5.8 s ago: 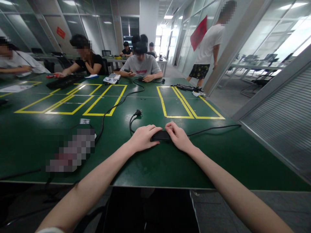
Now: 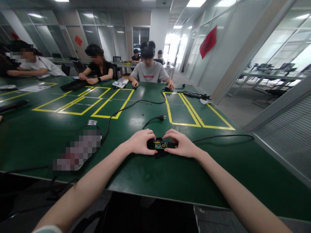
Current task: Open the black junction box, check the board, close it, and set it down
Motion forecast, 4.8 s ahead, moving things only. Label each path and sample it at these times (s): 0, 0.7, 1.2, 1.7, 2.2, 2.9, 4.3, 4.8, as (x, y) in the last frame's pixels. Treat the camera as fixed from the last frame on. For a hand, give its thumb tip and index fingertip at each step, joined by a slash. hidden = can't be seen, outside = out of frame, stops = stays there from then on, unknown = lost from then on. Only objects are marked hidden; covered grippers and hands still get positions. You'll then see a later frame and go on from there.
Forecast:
black junction box with circuit board and cable: (160, 145) (157, 144) (156, 140) (156, 138) (155, 138) (155, 143) stops
left hand: (156, 153)/(154, 143) (154, 152)/(158, 137) (153, 145)/(157, 137) (149, 135)/(150, 132) (145, 136)/(145, 137) (146, 143)/(144, 142) (147, 145)/(144, 142) (147, 145)/(143, 144)
right hand: (165, 149)/(163, 141) (163, 144)/(165, 147) (162, 140)/(164, 143) (162, 139)/(164, 140) (162, 136)/(166, 140) (165, 137)/(171, 145) (162, 140)/(166, 146) (164, 143)/(170, 149)

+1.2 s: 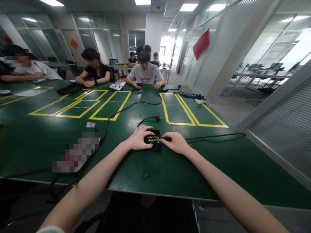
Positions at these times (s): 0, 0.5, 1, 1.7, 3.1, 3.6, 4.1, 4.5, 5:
left hand: (151, 145)/(154, 137) (146, 136)/(148, 133) (143, 136)/(143, 137) (144, 143)/(142, 142) (145, 145)/(142, 142) (145, 146)/(141, 144) (145, 141)/(144, 143) (145, 138)/(146, 139) (144, 131)/(144, 133)
right hand: (159, 140)/(162, 143) (160, 139)/(162, 140) (160, 136)/(163, 140) (162, 137)/(168, 144) (160, 139)/(164, 145) (162, 142)/(167, 149) (161, 137)/(162, 142) (162, 135)/(161, 139) (163, 132)/(160, 134)

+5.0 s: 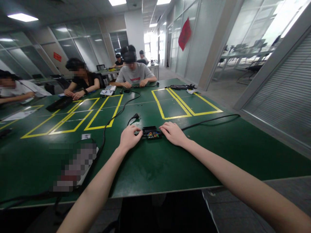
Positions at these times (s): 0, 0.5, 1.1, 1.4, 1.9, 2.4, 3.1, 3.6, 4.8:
black junction box with circuit board and cable: (153, 135) (153, 137) (153, 137) (153, 137) (153, 137) (154, 136) (154, 136) (157, 136) (161, 137)
black junction box lid: (150, 129) (151, 130) (152, 130) (153, 130) (153, 132) (153, 134) (153, 134) (157, 135) (160, 135)
left hand: (142, 132)/(142, 133) (145, 131)/(145, 130) (146, 132)/(145, 132) (146, 133)/(145, 133) (146, 131)/(145, 134) (148, 133)/(148, 134) (150, 133)/(150, 134) (155, 137)/(151, 138) (152, 140)/(160, 130)
right hand: (160, 129)/(158, 131) (159, 130)/(158, 129) (160, 129)/(160, 130) (160, 129)/(160, 130) (161, 130)/(161, 131) (158, 133)/(157, 132) (157, 134)/(155, 133) (157, 139)/(157, 134) (158, 130)/(161, 132)

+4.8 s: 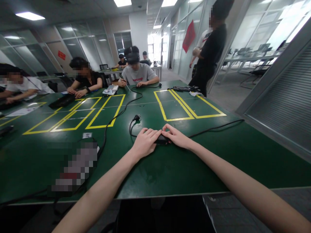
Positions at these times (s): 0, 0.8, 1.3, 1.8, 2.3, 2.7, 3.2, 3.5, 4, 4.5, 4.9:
black junction box with circuit board and cable: (162, 138) (161, 139) (158, 138) (201, 106) (198, 116) (199, 116) (201, 116) (194, 119) (182, 124) (158, 142) (158, 140)
black junction box lid: (162, 137) (161, 137) (159, 137) (201, 105) (198, 115) hidden hidden hidden hidden hidden (156, 133)
left hand: (154, 141)/(162, 132) (158, 142)/(159, 135) (159, 142)/(158, 131) (157, 139)/(159, 132) (156, 139)/(158, 134) (156, 140)/(159, 136) (157, 141)/(159, 137) (156, 141)/(158, 138) (157, 141)/(159, 135) (161, 152)/(160, 137) (159, 146)/(157, 139)
right hand: (160, 132)/(163, 134) (160, 145)/(159, 138) (160, 140)/(165, 138) (199, 109)/(203, 109) (195, 120)/(198, 117) (203, 114)/(202, 113) (196, 116)/(205, 111) unknown

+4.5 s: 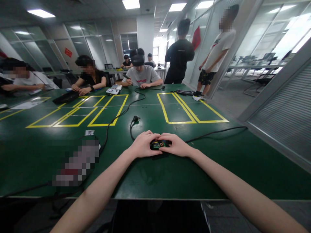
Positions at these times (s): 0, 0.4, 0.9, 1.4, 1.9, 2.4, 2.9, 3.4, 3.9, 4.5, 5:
black junction box with circuit board and cable: (159, 144) (159, 142) (159, 143) (158, 142) (158, 139) (158, 140) (158, 139) (157, 138) (157, 147) (157, 145) (157, 144)
left hand: (162, 154)/(161, 139) (159, 148)/(158, 141) (160, 150)/(160, 140) (159, 149)/(158, 134) (159, 143)/(158, 135) (152, 140)/(151, 140) (151, 140)/(151, 140) (148, 139)/(149, 140) (146, 147)/(146, 146) (147, 146)/(147, 146) (149, 144)/(149, 144)
right hand: (159, 149)/(155, 142) (165, 142)/(162, 136) (164, 142)/(162, 141) (165, 141)/(163, 141) (163, 138)/(162, 137) (164, 139)/(160, 138) (163, 138)/(161, 138) (167, 137)/(166, 140) (167, 143)/(166, 147) (165, 144)/(165, 145) (164, 140)/(167, 145)

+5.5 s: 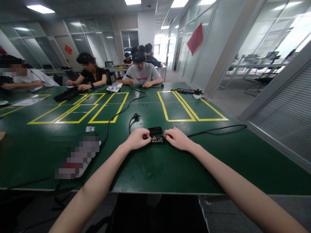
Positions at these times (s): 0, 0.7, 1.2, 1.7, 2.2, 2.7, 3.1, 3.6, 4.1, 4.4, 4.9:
black junction box lid: (155, 130) (154, 130) (157, 131) (157, 132) (157, 133) (157, 133) (156, 135) (156, 137) (159, 137) (161, 138) (160, 136)
left hand: (149, 139)/(147, 142) (148, 132)/(147, 132) (149, 133)/(152, 128) (149, 133)/(148, 132) (149, 134)/(148, 132) (149, 134)/(148, 132) (150, 130)/(149, 132) (155, 135)/(152, 136) (160, 137)/(152, 141) (162, 142)/(152, 143) (164, 142)/(156, 136)
right hand: (165, 136)/(165, 140) (164, 134)/(163, 132) (163, 133)/(163, 130) (163, 132)/(165, 131) (163, 130)/(165, 131) (162, 131)/(161, 130) (163, 130)/(162, 132) (161, 138)/(158, 135) (160, 142)/(159, 138) (161, 143)/(158, 139) (160, 135)/(160, 139)

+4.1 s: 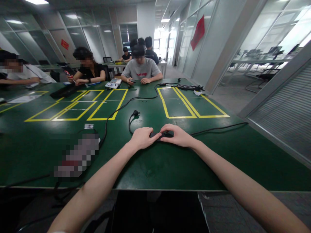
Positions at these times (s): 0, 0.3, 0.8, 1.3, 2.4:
left hand: (160, 134)/(151, 139) (162, 139)/(151, 140) (164, 140)/(156, 133) (158, 140)/(161, 134) (160, 138)/(159, 132)
right hand: (160, 139)/(159, 136) (161, 140)/(158, 136) (160, 133)/(160, 136) (161, 128)/(164, 133) (163, 137)/(165, 135)

